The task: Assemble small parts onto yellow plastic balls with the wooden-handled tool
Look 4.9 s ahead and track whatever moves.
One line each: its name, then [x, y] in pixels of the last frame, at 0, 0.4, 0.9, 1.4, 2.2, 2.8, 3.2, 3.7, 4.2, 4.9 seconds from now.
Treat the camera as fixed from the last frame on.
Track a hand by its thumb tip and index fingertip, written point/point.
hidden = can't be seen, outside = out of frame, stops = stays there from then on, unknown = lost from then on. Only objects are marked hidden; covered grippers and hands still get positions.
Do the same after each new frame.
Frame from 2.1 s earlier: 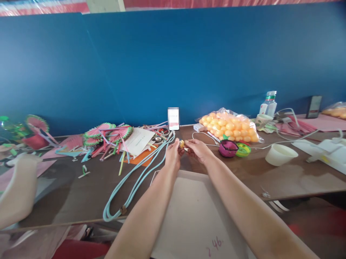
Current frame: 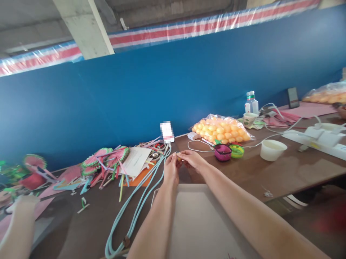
small wooden-handled hammer: hidden hidden [184, 160] [199, 166] [200, 158] stops
left hand: [177, 152]/[178, 155] [177, 152]/[178, 155] [172, 153]/[173, 155] [169, 156]/[171, 157] stops
right hand: [176, 153]/[179, 156] [176, 153]/[180, 157] [181, 149]/[183, 153] [193, 165]/[192, 164] [195, 157]/[192, 153] stops

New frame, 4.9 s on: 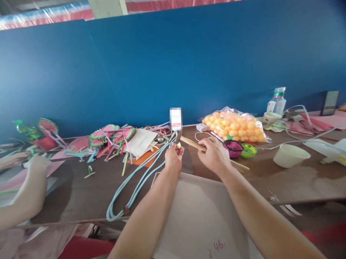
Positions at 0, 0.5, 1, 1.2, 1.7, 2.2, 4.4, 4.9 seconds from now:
yellow plastic ball: [179, 145] [178, 145] [178, 146] [179, 145] [181, 145] [182, 145] [183, 134] [183, 134]
small wooden-handled hammer: [208, 151] [208, 151] [214, 155] [213, 155] [209, 157] [202, 152] [220, 169] [220, 169]
left hand: [173, 144]/[175, 144] [173, 144]/[175, 144] [174, 144]/[175, 143] [174, 144]/[176, 144] [177, 143]/[180, 144] [179, 143]/[181, 144] [180, 131]/[181, 133] [180, 132]/[182, 133]
right hand: [203, 150]/[199, 145] [202, 150]/[199, 145] [205, 154]/[204, 149] [205, 154]/[205, 151] [201, 151]/[200, 149] [199, 146]/[197, 146] [237, 150]/[236, 152] [233, 148]/[235, 148]

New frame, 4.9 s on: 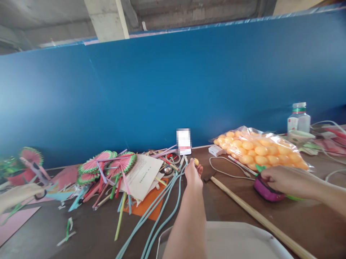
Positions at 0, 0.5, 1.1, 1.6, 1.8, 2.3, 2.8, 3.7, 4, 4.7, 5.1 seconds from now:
yellow plastic ball: [196, 162] [195, 162] [193, 162] [190, 161] [189, 161] [183, 160] stops
left hand: [191, 159]/[194, 161] [191, 159]/[194, 161] [190, 158]/[192, 160] [189, 158]/[191, 160] [187, 157]/[189, 160] [179, 158]/[181, 159] [178, 157]/[180, 158] [179, 158]/[181, 159] stops
right hand: [269, 184]/[274, 185] [259, 164]/[261, 162] [188, 136]/[190, 136] [192, 152]/[195, 155] [191, 154]/[193, 156] [186, 158]/[188, 158] [185, 158]/[187, 160] [184, 161]/[187, 162] stops

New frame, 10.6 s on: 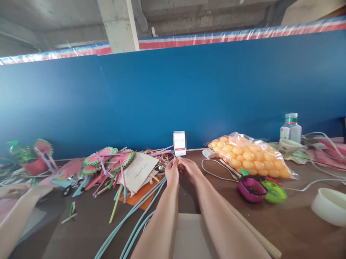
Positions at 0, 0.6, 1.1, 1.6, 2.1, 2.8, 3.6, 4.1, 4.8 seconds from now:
yellow plastic ball: [178, 162] [179, 162] [179, 162] [179, 162] [177, 161] [178, 163] [179, 163] [185, 165] [187, 166]
small wooden-handled hammer: [241, 217] [241, 217] [241, 217] [241, 217] [241, 217] [213, 189] [214, 181] [224, 186] [224, 186]
left hand: [176, 157]/[178, 159] [177, 157]/[179, 159] [176, 157]/[179, 160] [177, 157]/[180, 160] [175, 157]/[178, 160] [174, 158]/[176, 162] [177, 161]/[177, 162] [183, 162]/[182, 162] [186, 163]/[185, 163]
right hand: [177, 157]/[180, 161] [177, 158]/[178, 162] [178, 157]/[178, 161] [178, 158]/[179, 162] [177, 157]/[180, 162] [197, 173]/[200, 170] [200, 172]/[198, 169] [198, 169]/[194, 162] [199, 169]/[195, 162]

